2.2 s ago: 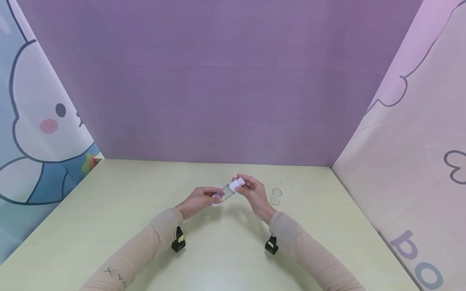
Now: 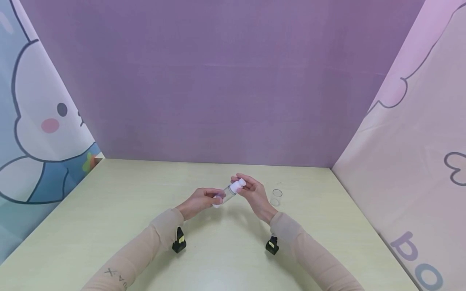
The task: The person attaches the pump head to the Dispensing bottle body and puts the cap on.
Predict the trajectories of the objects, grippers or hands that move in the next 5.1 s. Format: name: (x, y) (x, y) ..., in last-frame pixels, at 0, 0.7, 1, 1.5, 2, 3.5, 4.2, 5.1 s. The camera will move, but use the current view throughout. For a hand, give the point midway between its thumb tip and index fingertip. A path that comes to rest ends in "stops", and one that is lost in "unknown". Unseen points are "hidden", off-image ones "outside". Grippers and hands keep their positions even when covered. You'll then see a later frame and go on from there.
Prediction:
right hand: (235, 183) (235, 184) (235, 183) (234, 183) (235, 182) (262, 178) (277, 190) (273, 195)

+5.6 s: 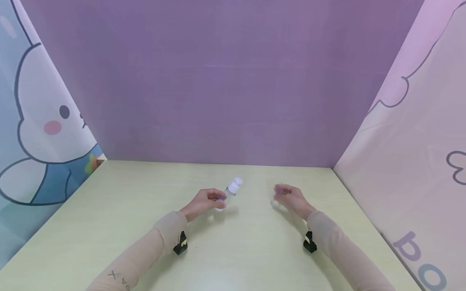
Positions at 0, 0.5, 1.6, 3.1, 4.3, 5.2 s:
clear dispensing bottle body: (226, 199) (226, 199) (227, 200) (229, 200) (242, 190) (238, 189)
white pump head: (235, 185) (235, 186) (237, 187) (238, 185) (245, 174) (241, 174)
clear plastic cap: (277, 194) (275, 185) (249, 175) (239, 183) (244, 172) (239, 170)
left hand: (224, 201) (224, 201) (226, 202) (229, 201) (242, 190) (239, 189)
right hand: (274, 191) (272, 181) (251, 170) (237, 179) (243, 170) (238, 170)

